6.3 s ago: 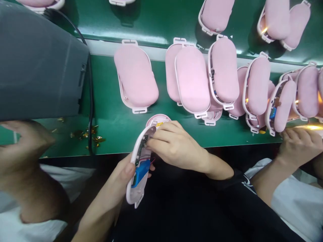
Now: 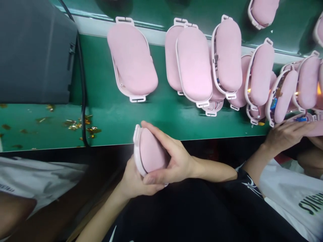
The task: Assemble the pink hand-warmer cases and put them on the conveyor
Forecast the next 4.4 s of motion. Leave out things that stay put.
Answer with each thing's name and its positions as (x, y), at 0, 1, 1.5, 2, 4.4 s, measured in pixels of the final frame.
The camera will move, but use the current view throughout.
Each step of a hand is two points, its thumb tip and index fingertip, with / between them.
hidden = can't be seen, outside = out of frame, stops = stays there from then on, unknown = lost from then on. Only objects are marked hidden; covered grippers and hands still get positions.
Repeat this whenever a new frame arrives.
pink hand-warmer case: (151, 155) (149, 156) (148, 155) (147, 138) (150, 138)
left hand: (166, 180)/(160, 146) (160, 182)/(156, 154) unknown
right hand: (142, 195)/(146, 124) (144, 173)/(138, 123) (158, 156)/(143, 148) (171, 142)/(158, 131) (176, 151)/(162, 132)

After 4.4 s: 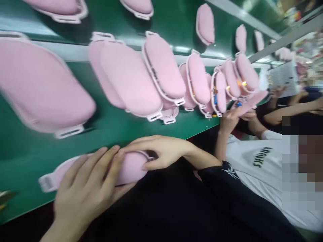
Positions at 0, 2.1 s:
pink hand-warmer case: (101, 171) (93, 169)
left hand: (126, 176)/(126, 159) (126, 182)/(123, 168)
right hand: (138, 172)/(116, 159) (184, 150)/(178, 143)

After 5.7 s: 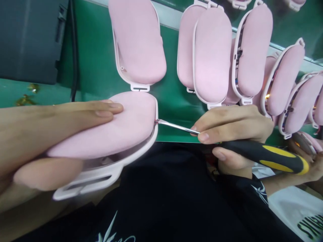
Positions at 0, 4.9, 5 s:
black and yellow screwdriver: (242, 148) (302, 100) (299, 102)
right hand: (208, 166)/(201, 153) (306, 113)/(305, 87) (277, 121)/(298, 91)

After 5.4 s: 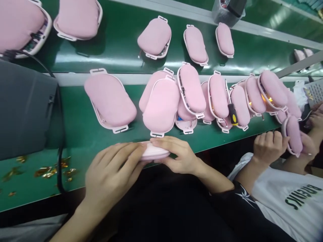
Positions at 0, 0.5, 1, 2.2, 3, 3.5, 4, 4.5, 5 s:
pink hand-warmer case: (146, 153) (148, 154) (145, 169) (134, 184) (146, 189) (142, 183) (135, 190) (162, 186) (163, 181)
left hand: (145, 155)/(145, 147) (139, 153)/(143, 147) (143, 183)/(147, 161) (135, 195)/(129, 187) (142, 208)/(143, 206) (140, 202)/(133, 198) (150, 205)/(148, 164) (160, 189)/(163, 178) (160, 184)/(163, 178)
right hand: (153, 161)/(149, 146) (153, 171)/(153, 148) (154, 176)/(160, 154) (137, 195)/(132, 182) (142, 197)/(148, 187) unknown

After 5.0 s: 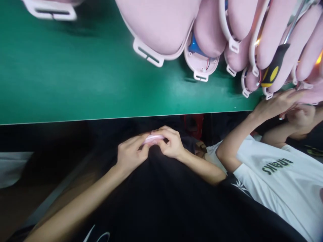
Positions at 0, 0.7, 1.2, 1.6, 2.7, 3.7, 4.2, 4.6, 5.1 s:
pink hand-warmer case: (153, 140) (148, 152) (142, 161) (140, 163) (117, 178) (147, 100) (154, 98) (153, 97) (137, 99)
left hand: (150, 142)/(153, 137) (152, 169)/(154, 127) (157, 178)/(146, 133) (151, 181)/(147, 143) (109, 208)/(141, 151) (140, 104)/(147, 97) (148, 99)/(160, 85) (152, 101)/(158, 85) (125, 100)/(135, 91)
right hand: (154, 140)/(150, 135) (149, 166)/(147, 132) (135, 185)/(119, 137) (135, 182)/(123, 132) (139, 187)/(124, 159) (158, 114)/(156, 95) (163, 94)/(151, 84) (154, 95)/(150, 81) (142, 102)/(141, 89)

